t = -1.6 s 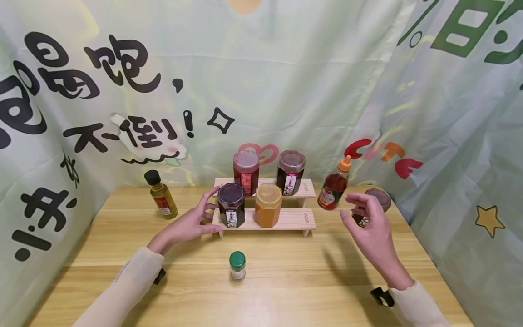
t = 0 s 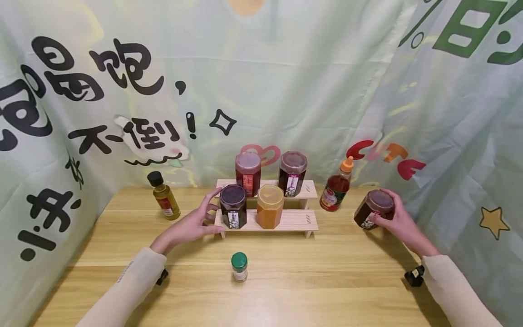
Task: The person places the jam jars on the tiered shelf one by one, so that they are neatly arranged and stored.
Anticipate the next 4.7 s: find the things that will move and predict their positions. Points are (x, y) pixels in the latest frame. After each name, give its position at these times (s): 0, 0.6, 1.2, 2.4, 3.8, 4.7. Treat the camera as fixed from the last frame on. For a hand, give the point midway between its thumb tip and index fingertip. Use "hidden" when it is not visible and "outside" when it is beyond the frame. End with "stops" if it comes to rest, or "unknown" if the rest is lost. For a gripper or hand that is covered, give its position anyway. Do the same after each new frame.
dark jam jar with pink and white label: (373, 210) (373, 210) (368, 219) (337, 222) (312, 212) (307, 207)
right hand: (384, 203) (385, 204) (379, 212) (344, 217) (320, 206) (315, 201)

